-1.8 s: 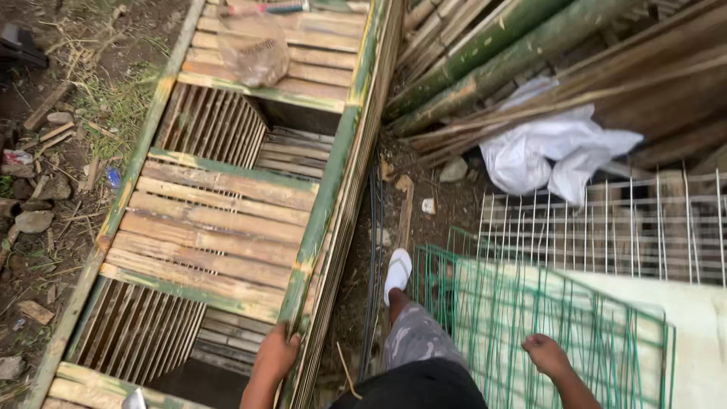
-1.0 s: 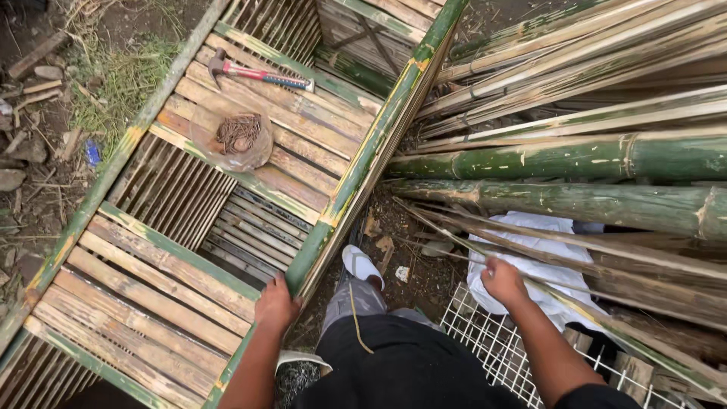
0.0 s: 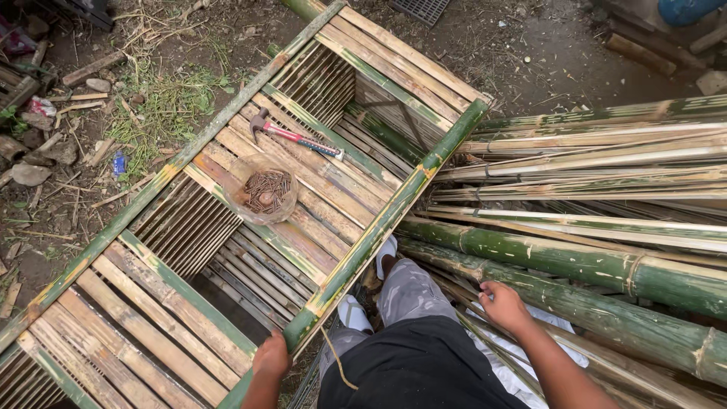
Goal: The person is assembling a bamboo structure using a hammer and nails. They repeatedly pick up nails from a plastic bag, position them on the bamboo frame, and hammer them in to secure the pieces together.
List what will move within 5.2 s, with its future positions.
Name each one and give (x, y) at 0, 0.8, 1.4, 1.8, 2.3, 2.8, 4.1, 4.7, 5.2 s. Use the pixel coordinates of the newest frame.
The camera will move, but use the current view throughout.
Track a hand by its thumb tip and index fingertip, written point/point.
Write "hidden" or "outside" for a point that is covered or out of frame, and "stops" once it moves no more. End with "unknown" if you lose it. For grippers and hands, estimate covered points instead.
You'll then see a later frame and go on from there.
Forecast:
claw hammer with red and blue handle: (291, 136) (291, 136) (291, 136) (291, 136) (291, 136) (291, 136) (517, 115) (505, 90) (503, 89)
left hand: (286, 346)/(276, 328) (306, 329)/(289, 312) (350, 297)/(334, 276) (339, 297)/(332, 281) (345, 295)/(335, 277) (319, 236)/(302, 223) (274, 239)/(270, 242) (260, 237)/(255, 238) (315, 201)/(307, 198)
right hand: (478, 292)/(480, 283) (475, 143)/(476, 139) (476, 116)/(484, 111) (474, 116)/(481, 112) (476, 115)/(480, 112) (323, 161)/(319, 146) (494, 136)/(498, 134) (474, 117)/(482, 116) (473, 114)/(479, 113)

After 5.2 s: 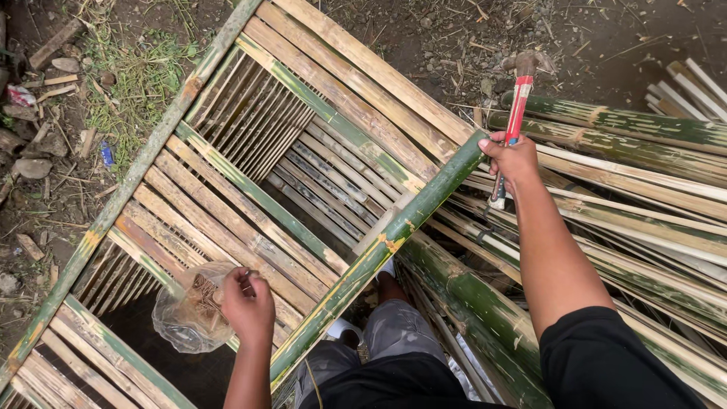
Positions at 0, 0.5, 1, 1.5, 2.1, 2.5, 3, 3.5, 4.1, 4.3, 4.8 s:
claw hammer with red and blue handle: (515, 123) (538, 198) (517, 220) (561, 228) (506, 196) (511, 193) (497, 196) (500, 203) (571, 236) (496, 193) (516, 187)
small metal nail: (247, 276) (467, 158) (471, 157) (475, 159) (476, 156) (476, 155) hidden hidden hidden hidden hidden
left hand: (255, 275)/(247, 270) (465, 162)/(469, 152) (463, 164)/(472, 153) (469, 162)/(476, 153) (467, 164)/(476, 152) (470, 162)/(476, 153) (471, 181)/(455, 154) (470, 182)/(452, 155) (469, 184)/(452, 157) (470, 182)/(452, 154) (465, 179)/(453, 151)
right hand: (475, 138)/(487, 134) (530, 225)/(517, 221) (520, 257)/(506, 259) (537, 244)/(519, 240) (505, 229)/(504, 241) (507, 217)/(508, 228) (496, 210)/(498, 224) (511, 231)/(507, 237) (533, 241)/(520, 233) (497, 225)/(502, 235) (502, 215)/(498, 219)

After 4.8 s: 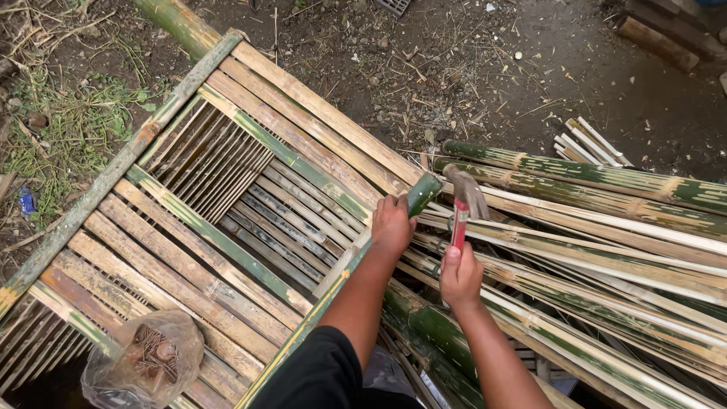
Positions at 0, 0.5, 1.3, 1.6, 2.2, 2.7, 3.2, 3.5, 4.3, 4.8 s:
claw hammer with red and blue handle: (459, 225) (456, 230) (434, 337) (424, 337) (440, 294) (442, 279) (462, 304) (445, 265) (434, 274) (452, 326)
small metal nail: hidden hidden hidden hidden (377, 232) (404, 228) (403, 229) (395, 231) hidden hidden
left hand: (416, 219)/(404, 195) (186, 319)/(177, 307) (176, 314)/(171, 301) (176, 321)/(157, 316) (376, 230)/(380, 223) (401, 233)/(406, 227) (402, 233)/(404, 227) (397, 232)/(398, 222) (365, 279)/(354, 259) (378, 266)/(356, 241)
right hand: (450, 251)/(447, 254) (450, 243)/(446, 248) (437, 382)/(446, 390) (425, 382)/(431, 400) (432, 336)/(433, 330) (442, 329)/(441, 328) (440, 336)/(434, 330) (437, 306)/(439, 312) (419, 313)/(421, 315) (440, 364)/(431, 354)

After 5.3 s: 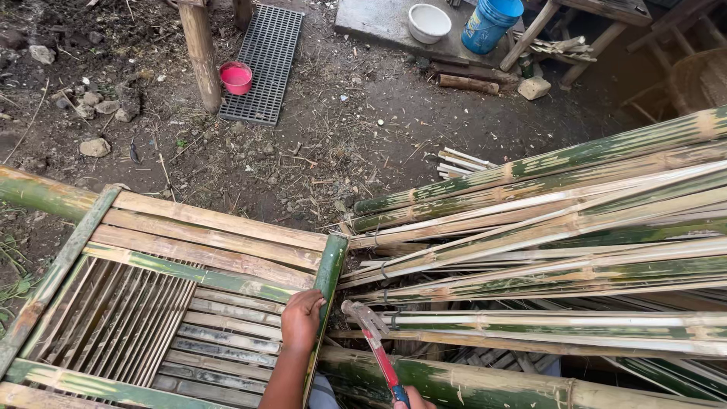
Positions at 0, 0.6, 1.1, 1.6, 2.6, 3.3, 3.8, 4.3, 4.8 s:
claw hammer with red and blue handle: (384, 361) (372, 322) (370, 309) (434, 315) (353, 322) (409, 327) (372, 312) outside outside
left hand: (321, 301)/(319, 296) (327, 297)/(325, 289) (320, 365)/(295, 354) (318, 364)/(296, 355) (318, 361)/(298, 353) (317, 360)/(296, 350) outside outside outside
right hand: (395, 385)/(395, 385) (385, 369)/(386, 372) (385, 361)/(383, 373) (406, 369)/(395, 367) (375, 355)/(378, 361) (387, 359)/(387, 355) (382, 359)/(389, 369) outside outside

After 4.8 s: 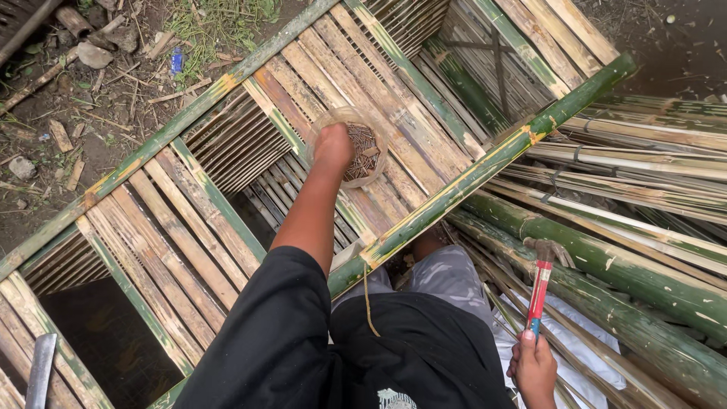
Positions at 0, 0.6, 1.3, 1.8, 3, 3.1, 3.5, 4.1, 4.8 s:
claw hammer with red and blue handle: (538, 295) (522, 272) (519, 267) (510, 246) (582, 237) (553, 224) (579, 243) (544, 202) (513, 198)
small metal nail: hidden hidden hidden (330, 140) (489, 175) (489, 175) (489, 176) hidden hidden
left hand: (343, 144)/(346, 134) (350, 138)/(349, 137) (341, 152)/(350, 140) (332, 144)/(330, 134) (486, 177)/(489, 172) (486, 179)/(489, 173) (486, 179)/(488, 175) (393, 266)/(358, 231) (361, 268)/(353, 260)
right hand: (527, 330)/(516, 341) (517, 307)/(511, 326) (518, 302)/(514, 320) (510, 283)/(510, 294) (566, 268)/(557, 266) (546, 253)/(543, 258) (561, 261)/(554, 257) (542, 245)/(545, 256) (515, 234)/(526, 247)

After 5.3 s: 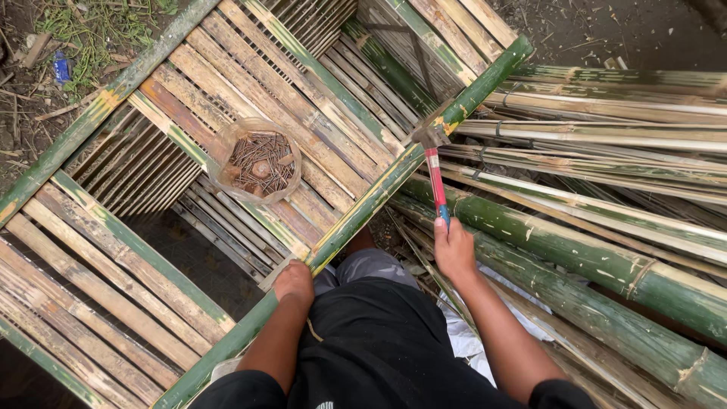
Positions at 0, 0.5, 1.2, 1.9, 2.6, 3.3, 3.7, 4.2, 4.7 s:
claw hammer with red and blue handle: (436, 182) (472, 165) (472, 209) (432, 207) (442, 228) (464, 258) (487, 297) (448, 246) (432, 237)
small metal nail: hidden hidden hidden hidden hidden (240, 224) (281, 262) (330, 214) (344, 191)
left hand: (301, 277)/(293, 268) (301, 274)/(294, 267) (300, 272)/(292, 263) (258, 165)/(262, 159) (279, 154)/(276, 146) (247, 227)/(237, 211) (282, 263)/(283, 258) (331, 211)/(334, 205) (348, 190)/(347, 185)
right hand: (438, 218)/(446, 227) (461, 216)/(451, 218) (448, 237)/(449, 228) (437, 240)/(440, 252) (446, 264)/(445, 278) (457, 297)/(448, 306) (476, 330)/(465, 336) (452, 295)/(445, 292) (450, 275)/(446, 276)

